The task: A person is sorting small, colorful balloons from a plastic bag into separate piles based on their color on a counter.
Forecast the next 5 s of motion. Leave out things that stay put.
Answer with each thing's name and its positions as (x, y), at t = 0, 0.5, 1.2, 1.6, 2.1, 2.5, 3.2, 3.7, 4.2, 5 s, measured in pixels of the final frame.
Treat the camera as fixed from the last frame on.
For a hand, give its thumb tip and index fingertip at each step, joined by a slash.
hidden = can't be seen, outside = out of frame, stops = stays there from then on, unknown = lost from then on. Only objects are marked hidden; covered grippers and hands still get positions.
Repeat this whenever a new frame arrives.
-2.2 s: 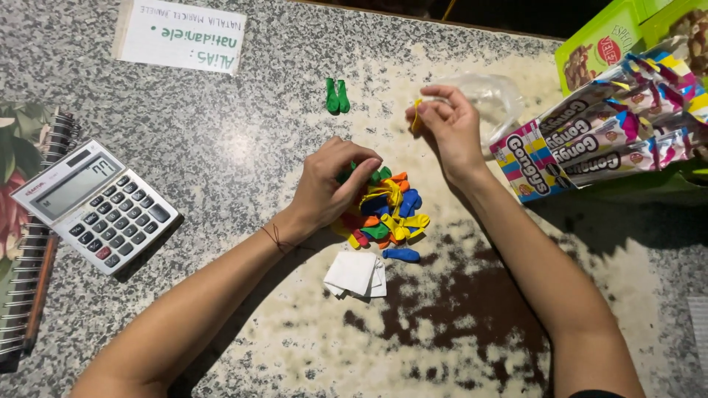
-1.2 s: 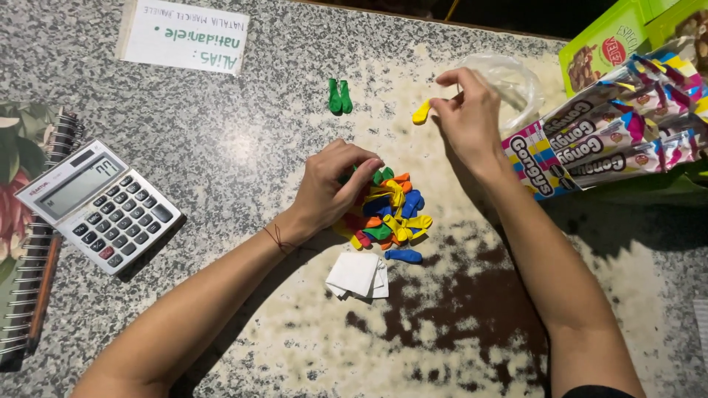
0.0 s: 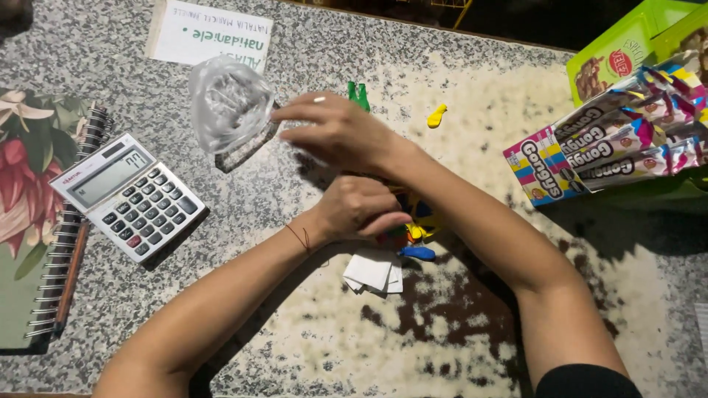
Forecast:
orange balloon: (420, 176) (420, 176) (418, 176) (413, 166) (401, 171) (412, 173) (407, 170) (408, 175) (409, 171) (416, 166)
left hand: (406, 215)/(390, 217) (396, 201)/(383, 211) (383, 168)/(384, 197) (417, 189)/(417, 150) (407, 175)/(399, 172) (409, 179)/(408, 160) (414, 186)/(408, 170) (402, 183)/(404, 177) (403, 178)/(404, 179) (404, 179)/(392, 190)
right hand: (293, 139)/(283, 139) (430, 152)/(424, 136) (413, 178)/(419, 171) (411, 177)/(411, 173) (418, 170)/(415, 173) (392, 199)/(399, 168) (411, 172)/(411, 173) (407, 175)/(405, 166) (415, 167)/(405, 164) (427, 149)/(422, 156)

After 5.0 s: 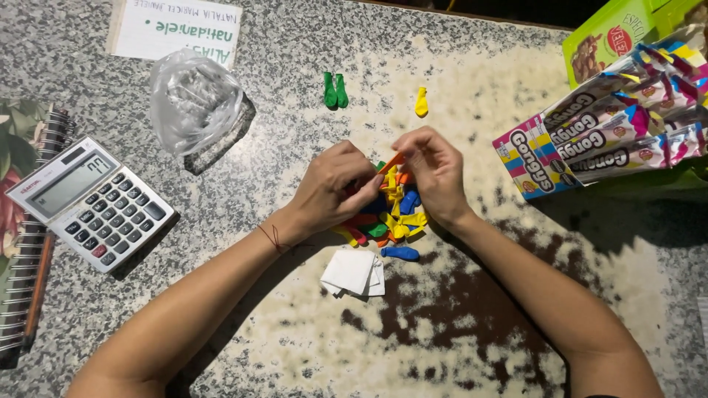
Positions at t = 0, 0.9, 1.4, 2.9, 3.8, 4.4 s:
orange balloon: (392, 163) (381, 139) hidden hidden (428, 166) (428, 166)
orange balloon: (404, 178) (404, 178) (404, 178) (407, 183) (386, 165) (381, 163)
left hand: (380, 177)/(369, 189) (338, 134)/(346, 153) (387, 174)/(390, 154) (376, 167)/(392, 169) (380, 174)/(388, 169) (378, 170)/(386, 172)
right hand: (404, 144)/(400, 151) (415, 136)/(416, 128) (429, 154)/(423, 154) (418, 186)/(420, 177) (385, 167)/(382, 152) (386, 162)/(379, 152)

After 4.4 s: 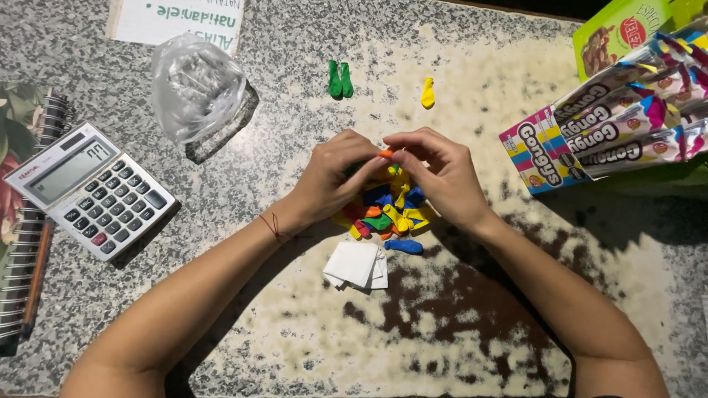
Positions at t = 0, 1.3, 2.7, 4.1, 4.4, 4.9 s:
orange balloon: (386, 154) (386, 156) (452, 167) (446, 148) stops
yellow balloon: hidden hidden (385, 173) (382, 180) (404, 142) (386, 156)
left hand: (384, 161)/(391, 163) (383, 159)/(376, 177) (369, 147)/(369, 160) (357, 130)/(365, 152) (380, 150)/(376, 161) (397, 174)/(382, 168)
right hand: (392, 152)/(385, 142) (378, 174)/(376, 155) (469, 178)/(453, 172) (390, 177)/(386, 175) (400, 149)/(392, 150) (393, 162)/(389, 153)

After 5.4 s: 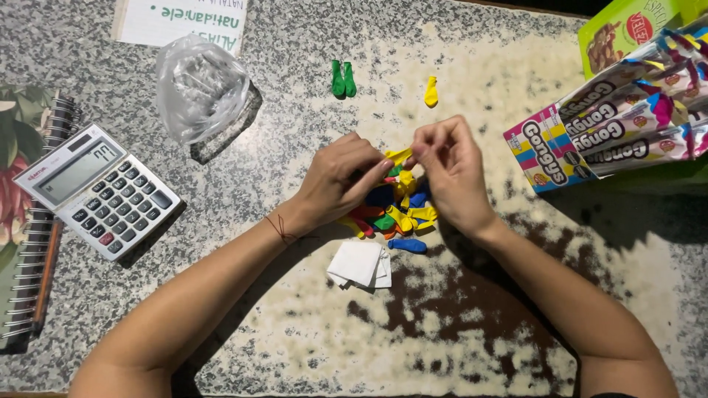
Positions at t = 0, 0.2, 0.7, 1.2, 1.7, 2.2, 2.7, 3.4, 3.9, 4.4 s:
yellow balloon: (398, 156) (397, 155) (394, 164) (410, 157) (411, 162) (446, 100) (443, 91) stops
green balloon: hidden hidden hidden hidden hidden hidden hidden (387, 167) (387, 133) (370, 131)
left hand: (387, 165)/(385, 174) (385, 164)/(381, 171) (393, 178)/(384, 182) (395, 178)/(386, 183) (399, 186)/(381, 193) (397, 171)/(398, 168) (390, 166)/(390, 167) (354, 123)/(368, 137) (353, 124)/(369, 129) (387, 151)/(383, 121)
right hand: (416, 144)/(433, 151) (414, 147)/(434, 156) (389, 175)/(386, 162) (414, 152)/(412, 150) (413, 148)/(416, 152) (433, 94)/(443, 87) (436, 80)/(446, 80) (395, 160)/(391, 149) (398, 141)/(393, 131) (378, 146)/(380, 137)

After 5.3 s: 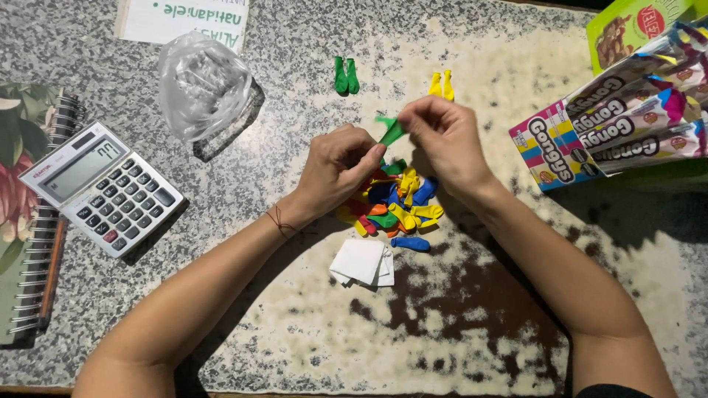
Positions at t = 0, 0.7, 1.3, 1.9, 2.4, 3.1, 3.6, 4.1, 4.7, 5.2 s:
green balloon: (391, 130) (385, 133) (405, 132) (389, 147) (357, 88) (351, 75) stops
green balloon: (394, 167) (394, 167) (394, 167) (394, 167) (394, 167) (394, 167) (388, 169) (394, 137) (386, 150) (388, 146)
left hand: (382, 145)/(374, 164) (389, 160)/(380, 164) (392, 157)/(390, 161) (388, 157)/(388, 158) (395, 177)/(360, 190) (353, 123)/(353, 159) (347, 114)/(358, 152) (382, 139)/(381, 144) (396, 158)/(398, 132) (390, 154)/(391, 144)
right hand: (400, 114)/(398, 118) (382, 145)/(383, 137) (423, 99)/(423, 96) (387, 151)/(386, 149) (350, 79)/(350, 74) (357, 66)/(357, 49) (391, 169)/(388, 162) (394, 147)/(397, 140) (393, 164)/(385, 144) (403, 151)/(386, 143)

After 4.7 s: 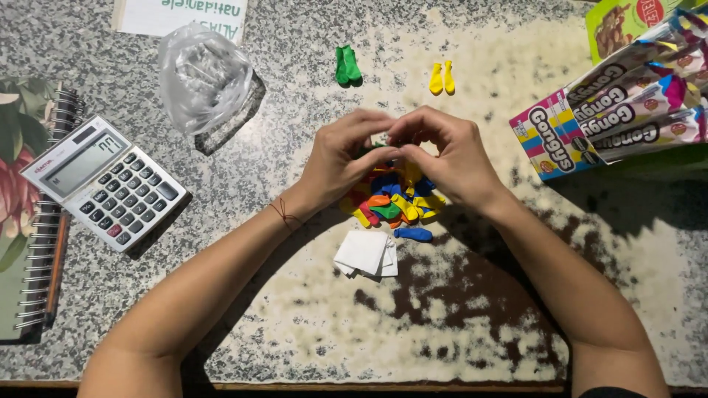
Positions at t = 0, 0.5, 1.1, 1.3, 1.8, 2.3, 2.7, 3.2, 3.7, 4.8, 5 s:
green balloon: (389, 140) (391, 136) (393, 130) (388, 136) (387, 136) (388, 130) (376, 143) (381, 146) (386, 88) (344, 62) (344, 62)
left hand: (399, 148)/(400, 121) (393, 144)/(394, 134) (390, 140)/(397, 134) (389, 139)/(392, 148) (382, 132)/(384, 148) (391, 135)/(383, 146) (357, 120)/(351, 150) (377, 131)/(362, 163) (376, 140)/(360, 170) (350, 119)/(346, 165) (347, 115)/(346, 165)
right hand: (396, 154)/(388, 134) (406, 141)/(389, 133) (394, 128)/(391, 123) (391, 133)/(385, 134) (390, 136)/(384, 136) (389, 139)/(386, 128) (400, 161)/(397, 161) (390, 147)/(390, 146) (387, 88)/(381, 83) (389, 137)/(390, 129) (376, 147)/(377, 138)

